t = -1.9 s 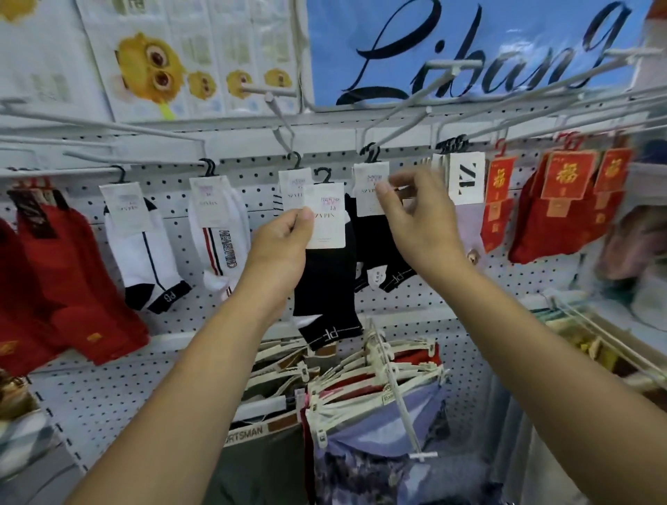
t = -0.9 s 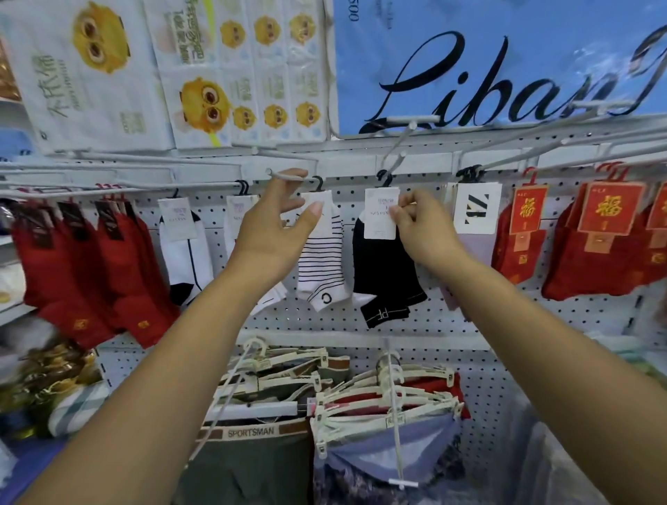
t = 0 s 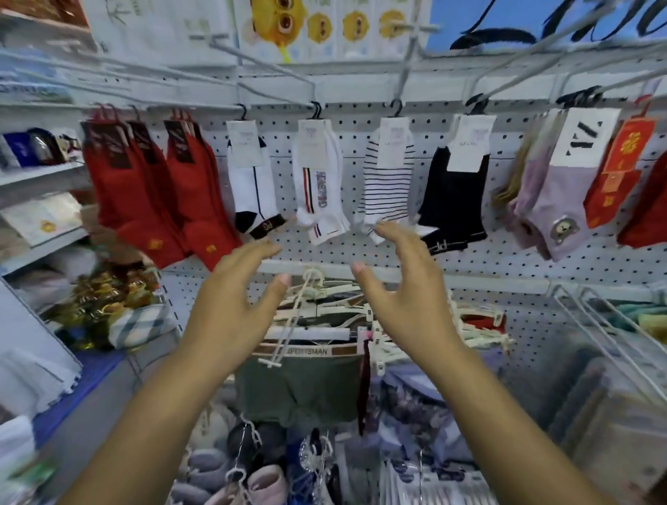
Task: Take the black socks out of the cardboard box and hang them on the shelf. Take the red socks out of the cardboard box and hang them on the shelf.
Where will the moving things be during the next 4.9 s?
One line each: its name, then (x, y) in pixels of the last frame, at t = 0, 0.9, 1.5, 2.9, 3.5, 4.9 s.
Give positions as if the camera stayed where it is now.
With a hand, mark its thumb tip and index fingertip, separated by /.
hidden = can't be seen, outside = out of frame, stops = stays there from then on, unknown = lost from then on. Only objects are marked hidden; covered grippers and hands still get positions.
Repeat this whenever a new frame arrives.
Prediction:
left hand: (289, 274)/(285, 245) outside outside outside outside outside
right hand: (357, 263)/(372, 228) outside outside outside outside outside

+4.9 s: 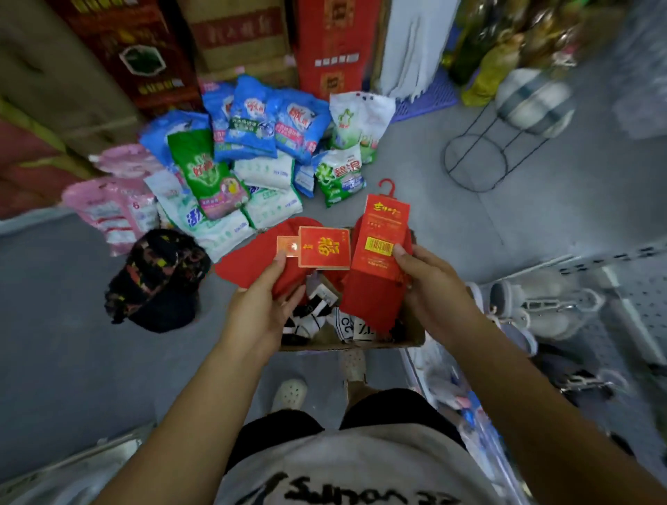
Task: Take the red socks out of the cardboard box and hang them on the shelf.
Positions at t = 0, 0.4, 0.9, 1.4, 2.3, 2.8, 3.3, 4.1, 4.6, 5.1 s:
red socks with red and gold label: (276, 258) (319, 347) outside hidden hidden hidden hidden hidden hidden hidden
red socks with red and gold label: (377, 260) (409, 405) outside hidden hidden hidden hidden hidden hidden hidden
left hand: (287, 255)/(285, 247) (333, 353)/(345, 342) outside unknown
right hand: (393, 249)/(381, 247) (433, 399)/(430, 390) outside unknown

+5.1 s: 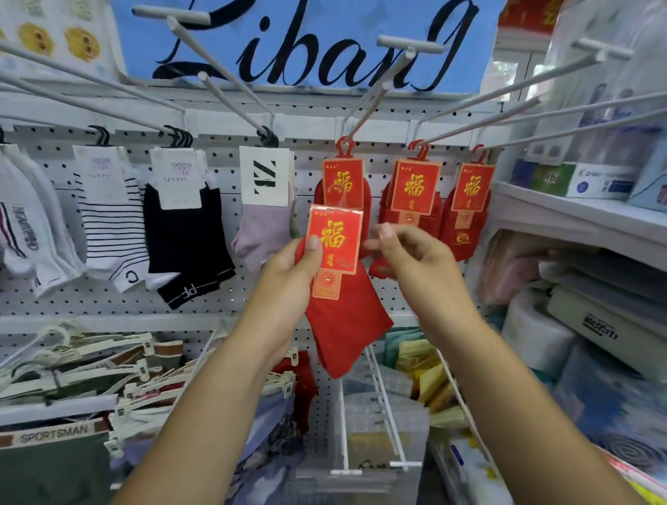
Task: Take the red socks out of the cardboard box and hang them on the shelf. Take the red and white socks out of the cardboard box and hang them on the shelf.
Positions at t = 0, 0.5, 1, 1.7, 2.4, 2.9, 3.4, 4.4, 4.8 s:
red socks with red and gold label: (340, 292) (422, 248) (405, 230) (400, 241) stops
left hand: (318, 234)/(340, 242) (380, 165)/(335, 139) (385, 169)/(371, 129) (391, 267)/(363, 224) outside unknown
right hand: (384, 227)/(370, 235) (456, 205)/(450, 217) (433, 184)/(436, 185) (446, 247)/(451, 235) outside/(29, 493) unknown

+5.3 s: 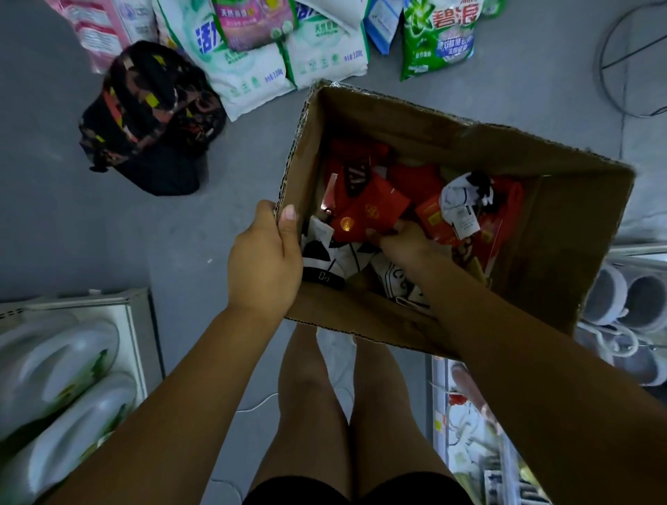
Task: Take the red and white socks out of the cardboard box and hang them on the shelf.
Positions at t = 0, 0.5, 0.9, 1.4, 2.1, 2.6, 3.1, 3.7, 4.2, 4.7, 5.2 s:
red socks with dark brown label: (370, 208) (475, 235) hidden hidden hidden hidden hidden hidden hidden hidden hidden
white socks with black line and cuff: (352, 257) (408, 298) hidden hidden hidden hidden hidden hidden hidden hidden hidden
left hand: (287, 209)/(286, 226) (321, 215)/(297, 198) unknown
right hand: (366, 228)/(373, 222) (456, 251)/(444, 234) outside unknown

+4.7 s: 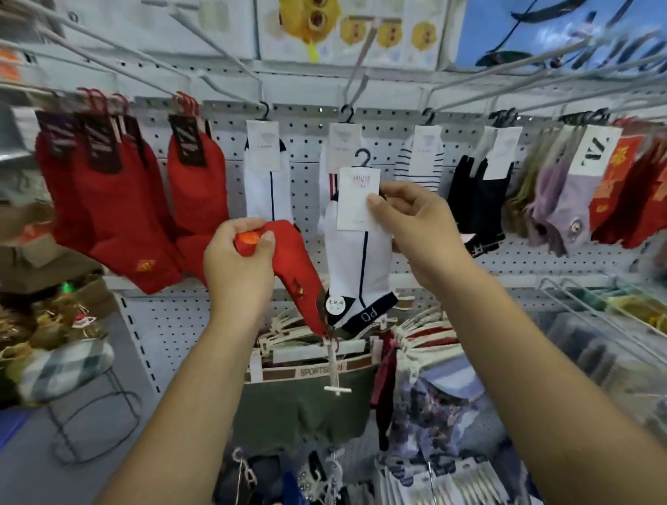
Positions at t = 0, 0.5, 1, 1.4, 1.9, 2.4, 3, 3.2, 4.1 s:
red socks with dark brown label: (292, 269) (304, 275) (269, 326) (290, 332) (303, 322) (212, 255) (185, 239) (193, 254) (308, 324)
white socks with black line and cuff: (359, 250) (364, 260) (386, 305) (382, 331) (383, 328) (322, 252) (275, 191) (264, 196) (263, 177)
left hand: (268, 229)/(267, 218) (286, 249)/(279, 235) (261, 319)/(234, 286) (326, 316)/(291, 311) (351, 320)/(319, 305) (262, 263)/(223, 237) (206, 218)/(175, 202) (187, 218)/(173, 205) (282, 270)/(283, 302)
right hand: (372, 198)/(371, 191) (380, 211)/(380, 207) (387, 253)/(385, 247) (391, 286)/(387, 280) (392, 282)/(389, 275) (317, 188)/(314, 182) (271, 134)/(273, 130) (277, 146)/(282, 146) (310, 224)/(313, 252)

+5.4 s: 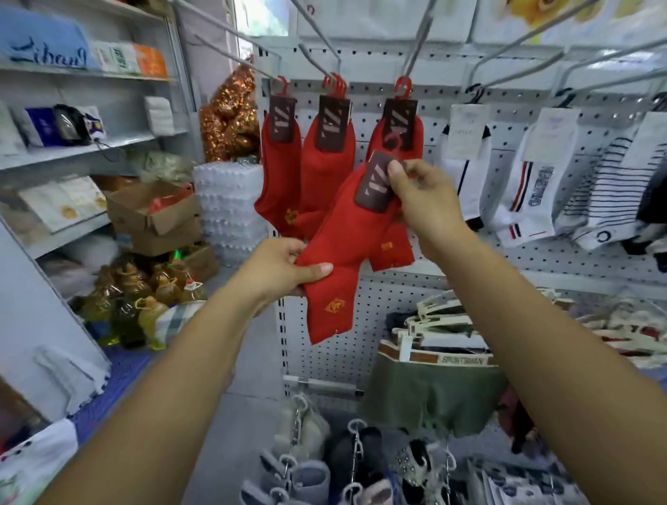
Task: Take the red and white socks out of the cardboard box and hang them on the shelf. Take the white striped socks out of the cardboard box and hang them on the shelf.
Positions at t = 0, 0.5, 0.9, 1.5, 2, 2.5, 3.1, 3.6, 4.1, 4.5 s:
red socks with dark brown label: (347, 245) (309, 197) (307, 190) (327, 204) (327, 204) hidden hidden hidden hidden hidden
left hand: (330, 270)/(328, 262) (297, 227)/(287, 217) (292, 224)/(281, 220) (262, 301)/(249, 292) outside outside outside outside outside outside
right hand: (391, 164)/(388, 178) (333, 98)/(337, 113) (329, 100)/(341, 127) (352, 227)/(359, 221) (257, 468)/(249, 441) outside outside outside outside outside

